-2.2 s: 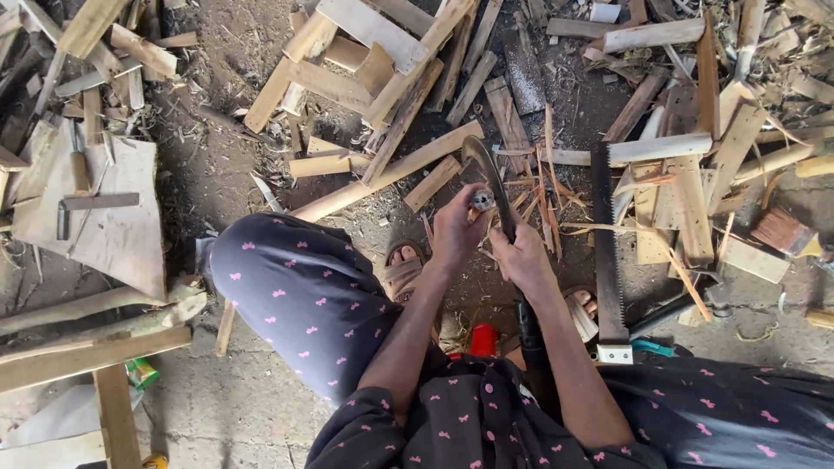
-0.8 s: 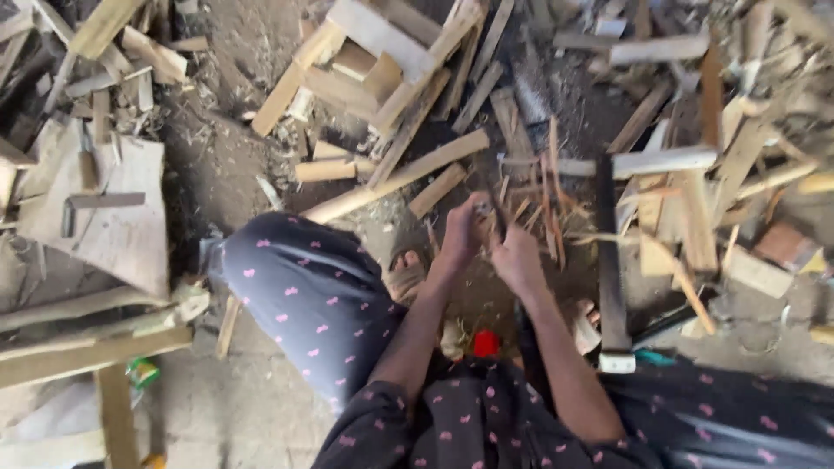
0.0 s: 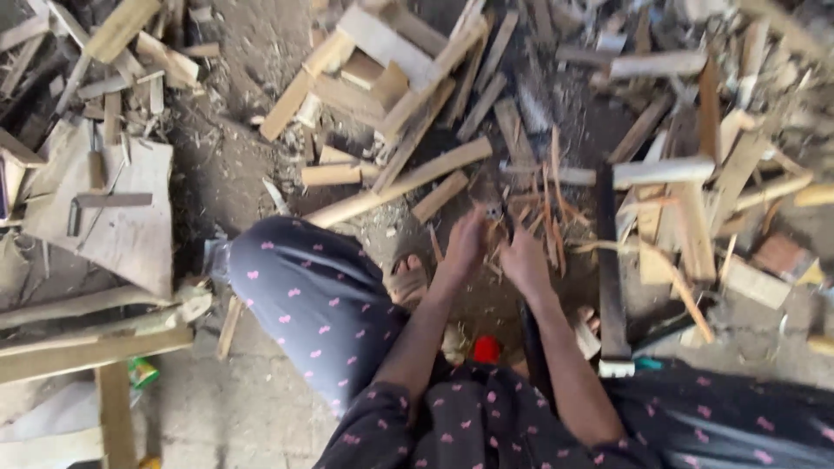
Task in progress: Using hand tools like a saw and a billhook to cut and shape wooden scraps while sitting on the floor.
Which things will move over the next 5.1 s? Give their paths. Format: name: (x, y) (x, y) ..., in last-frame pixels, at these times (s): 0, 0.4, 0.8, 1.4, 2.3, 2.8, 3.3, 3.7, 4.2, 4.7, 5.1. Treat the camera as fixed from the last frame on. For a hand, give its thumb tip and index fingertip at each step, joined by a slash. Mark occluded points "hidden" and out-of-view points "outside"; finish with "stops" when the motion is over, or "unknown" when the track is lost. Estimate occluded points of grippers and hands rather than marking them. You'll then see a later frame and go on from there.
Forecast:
curved billhook with black handle: (507, 227) (508, 235) (516, 254) (522, 276) (576, 203) (643, 253) (665, 270) (673, 276) (659, 270) stops
short peeled round stick: (493, 215) (496, 230) (502, 241) (500, 240) (473, 247) (467, 247) (445, 231) (442, 235) (443, 225) stops
left hand: (488, 210)/(488, 221) (486, 249)/(490, 223) (502, 246)/(507, 224) (505, 236)/(495, 225) (476, 258)/(463, 250) (467, 261)/(454, 253) (417, 227)/(406, 226) (405, 240)/(400, 241) (391, 157)/(373, 137) (418, 105)/(411, 99) (407, 112)/(404, 96)
right hand: (501, 245)/(508, 222) (504, 253)/(509, 235) (509, 258)/(511, 236) (499, 252)/(505, 244) (606, 206)/(582, 256) unknown

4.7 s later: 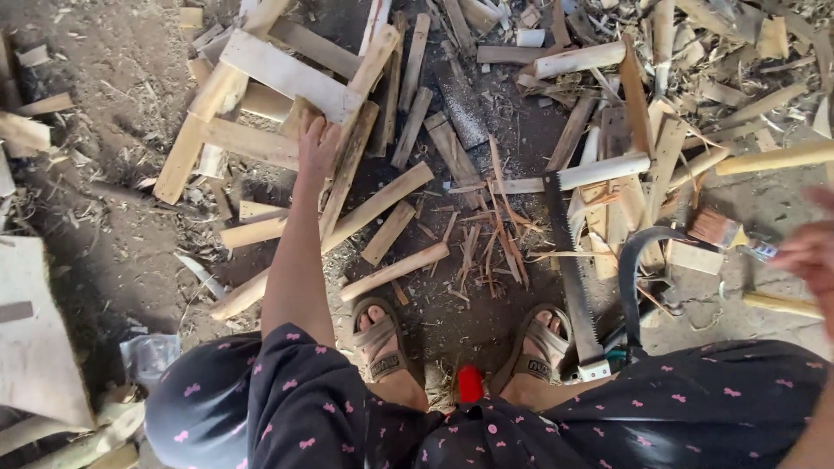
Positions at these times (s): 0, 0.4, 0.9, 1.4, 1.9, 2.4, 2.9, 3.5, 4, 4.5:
brown sandpaper piece: (300, 117) (294, 120) (557, 203) hidden hidden hidden hidden (786, 287) (758, 271) (739, 259)
long pale wooden pole: (326, 240) (326, 240) (326, 240) (326, 240) (326, 240) (348, 247) (362, 237) (353, 237) (362, 236) (362, 236)
left hand: (337, 129)/(328, 122) (326, 140)/(320, 121) (534, 233)/(560, 210) (376, 242)/(365, 237) (377, 242)/(368, 196) (393, 236)/(403, 214) (372, 224)/(352, 204) (365, 229)/(352, 225) (347, 229)/(329, 225) (297, 239)/(289, 196)
right hand: (814, 227)/(816, 193) (678, 250)/(677, 210) (602, 280)/(636, 195) (630, 269)/(613, 232) (668, 268)/(659, 224) (679, 259)/(675, 219) (721, 265)/(715, 232) (804, 253)/(801, 219) unknown

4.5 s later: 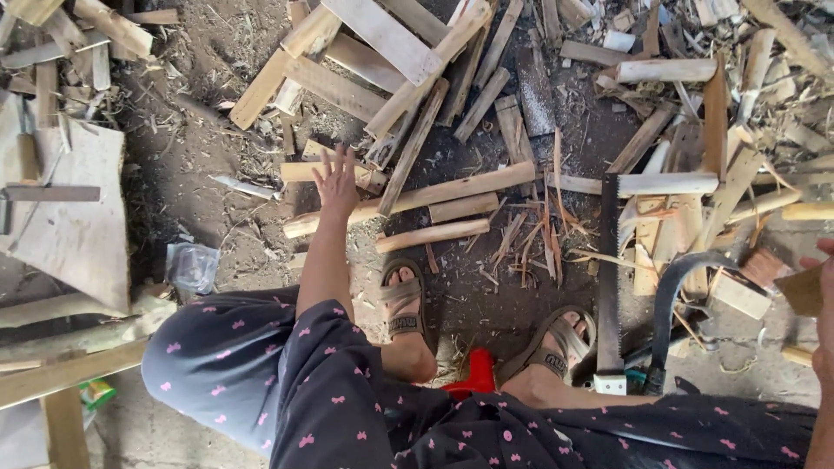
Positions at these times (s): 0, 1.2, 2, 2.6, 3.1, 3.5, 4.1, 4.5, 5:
brown sandpaper piece: (804, 290) (788, 280) (592, 248) (576, 261) (578, 274) (605, 242) (639, 209) (599, 235) (620, 201)
flat wooden slat with nail holes: (347, 165) (351, 194) (690, 264) (688, 282) (660, 261) (645, 258) (675, 271) (667, 262) (657, 282)
short tan wooden block: (308, 172) (312, 202) stops
left hand: (346, 190)/(348, 147) (364, 196)/(337, 190) (560, 222)/(570, 229) (575, 250)/(552, 245) (537, 235)/(550, 256) (544, 237)/(549, 250) (549, 239)/(571, 264) (544, 246)/(555, 264) (565, 264)/(574, 262)
right hand: (831, 259)/(827, 243) (830, 246)/(817, 224) (595, 237)/(622, 208) (585, 288)/(571, 247) (600, 268)/(573, 247) (600, 258)/(587, 240) (650, 235)/(616, 200) (585, 258)/(574, 229) (625, 239)/(600, 210)

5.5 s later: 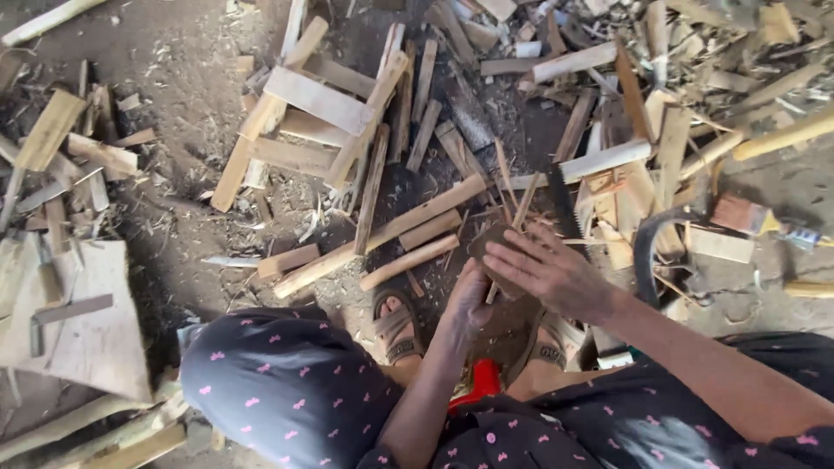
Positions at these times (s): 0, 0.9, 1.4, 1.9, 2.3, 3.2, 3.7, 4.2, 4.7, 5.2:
brown sandpaper piece: (502, 254) (504, 231) (498, 232) (492, 233) (486, 234) (551, 145) (558, 157) (522, 193) (495, 226) (499, 240)
flat wooden slat with nail holes: (513, 234) (501, 244) (493, 263) (500, 251) (495, 261) (512, 236) (439, 206) (443, 214) (477, 215) (483, 211)
left hand: (501, 267)/(499, 247) (499, 245)/(502, 226) (499, 260)/(501, 239) (500, 248)/(503, 233) (510, 252)/(513, 231) (501, 246)/(497, 219) (431, 229)/(447, 205) (419, 219)/(468, 206) (450, 219)/(484, 230) (455, 221)/(484, 232)
right hand: (508, 265)/(491, 242) (517, 252)/(481, 234) (531, 242)/(494, 231) (526, 239)/(488, 225) (516, 246)/(480, 240) (565, 168)/(538, 146) (578, 179)/(551, 151) (544, 205)/(506, 187) (525, 225)/(482, 221) (533, 231)/(485, 227)

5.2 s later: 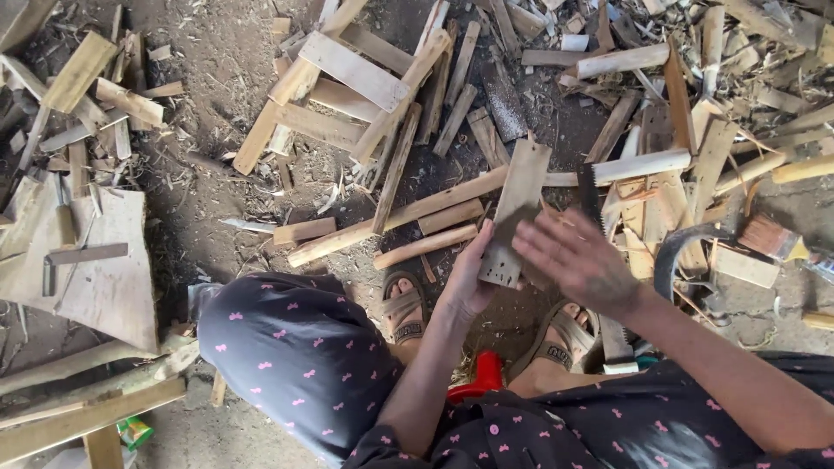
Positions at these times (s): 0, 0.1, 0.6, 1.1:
curved billhook with black handle: (665, 267) (665, 267) (665, 267) (668, 299)
brown sandpaper piece: (528, 245) (533, 223) (481, 206) (480, 207)
flat wooden slat with nail holes: (515, 214) (516, 218) (455, 207) (454, 207)
left hand: (485, 220)/(513, 235) (487, 222)/(517, 238) (459, 217)/(459, 214) (454, 220)/(456, 207)
right hand: (563, 239)/(517, 229) (566, 238)/(520, 226) (673, 283)/(699, 293) (645, 341)/(667, 348)

